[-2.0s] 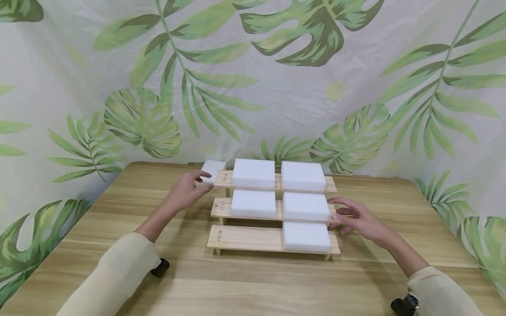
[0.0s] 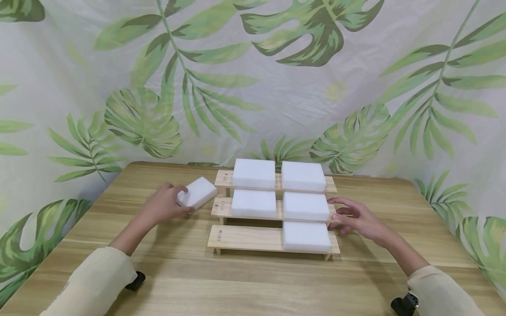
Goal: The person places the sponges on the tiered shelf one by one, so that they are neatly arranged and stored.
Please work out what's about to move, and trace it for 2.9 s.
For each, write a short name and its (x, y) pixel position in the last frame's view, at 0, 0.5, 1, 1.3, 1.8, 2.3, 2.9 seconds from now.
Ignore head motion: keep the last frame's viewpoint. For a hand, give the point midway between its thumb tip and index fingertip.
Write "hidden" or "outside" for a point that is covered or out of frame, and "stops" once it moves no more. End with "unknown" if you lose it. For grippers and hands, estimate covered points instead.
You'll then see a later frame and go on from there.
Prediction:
white rectangular sponge: (197, 193) (188, 192) (181, 207) (197, 217) (237, 241) (254, 244) (253, 237)
left hand: (182, 199) (170, 197) (158, 210) (174, 220) (214, 240) (227, 246) (226, 238)

